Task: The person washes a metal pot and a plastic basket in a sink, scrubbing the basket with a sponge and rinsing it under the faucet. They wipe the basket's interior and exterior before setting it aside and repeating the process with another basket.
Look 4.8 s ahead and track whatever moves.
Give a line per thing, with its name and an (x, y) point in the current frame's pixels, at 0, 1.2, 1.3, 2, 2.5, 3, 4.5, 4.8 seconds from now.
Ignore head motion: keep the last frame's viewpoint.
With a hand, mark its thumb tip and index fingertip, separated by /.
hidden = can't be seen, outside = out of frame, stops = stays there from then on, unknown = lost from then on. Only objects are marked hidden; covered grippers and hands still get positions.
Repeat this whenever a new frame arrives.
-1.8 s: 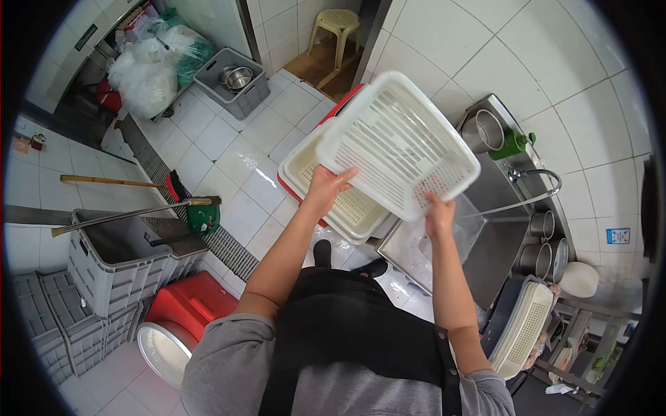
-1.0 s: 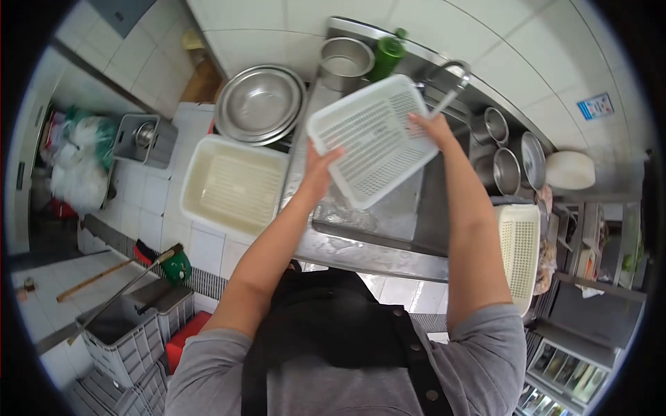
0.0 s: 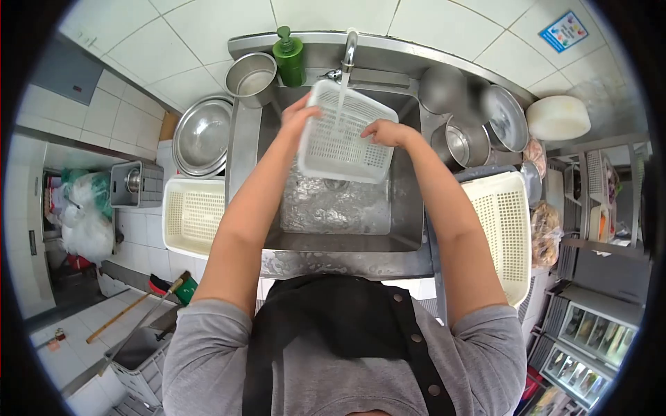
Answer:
white perforated plastic basket: (348, 133) (307, 147) (316, 153) (299, 178) (316, 172) (309, 169) (367, 133) (369, 133)
left hand: (321, 114)/(319, 96) (290, 154)/(278, 116) (298, 147)/(288, 110) (271, 157)/(250, 141) (287, 156)/(267, 137) (270, 155)/(256, 141) (332, 109)/(337, 98) (334, 108)/(338, 96)
right hand: (373, 140)/(367, 136) (363, 138)/(359, 129) (363, 135)/(361, 126) (334, 141)/(334, 133) (336, 139)/(356, 120) (351, 128)/(350, 116) (373, 152)/(370, 139) (375, 150)/(372, 138)

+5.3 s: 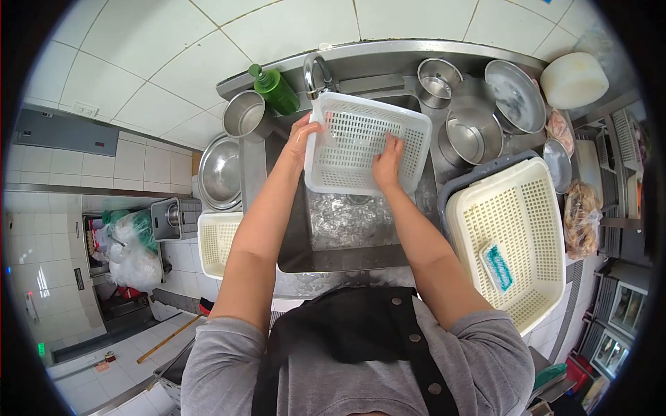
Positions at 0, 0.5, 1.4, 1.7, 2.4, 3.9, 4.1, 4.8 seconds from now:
white perforated plastic basket: (366, 145) (331, 156) (373, 148) (372, 150) (330, 139) (327, 129) (332, 131) (359, 132)
left hand: (322, 129)/(327, 113) (305, 134)/(303, 117) (320, 126)/(328, 113) (346, 127)/(352, 105) (284, 140)/(284, 126) (283, 148)/(273, 126) (288, 146)/(283, 132) (317, 130)/(310, 108)
right hand: (381, 155)/(380, 139) (342, 157)/(338, 150) (328, 175)/(321, 170) (350, 183)/(345, 184) (327, 135)/(320, 136) (341, 150)/(336, 147) (345, 152)/(339, 148) (338, 175)/(326, 171)

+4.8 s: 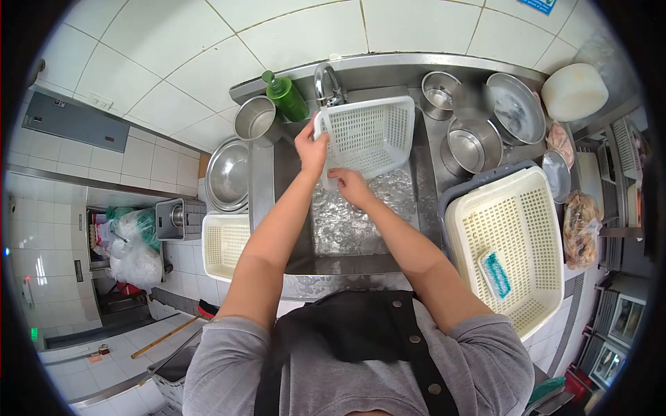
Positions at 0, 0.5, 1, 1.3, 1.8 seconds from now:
white perforated plastic basket: (364, 139) (360, 168) (307, 195) (301, 179) (293, 208)
left hand: (324, 136)/(318, 116) (334, 152)/(350, 130) (251, 203)/(242, 183) (212, 235)/(208, 213) (239, 270)/(239, 259)
right hand: (343, 181)/(331, 176) (370, 203)/(362, 200) (362, 190)/(368, 180) (347, 203)/(355, 190) (320, 227)/(330, 213)

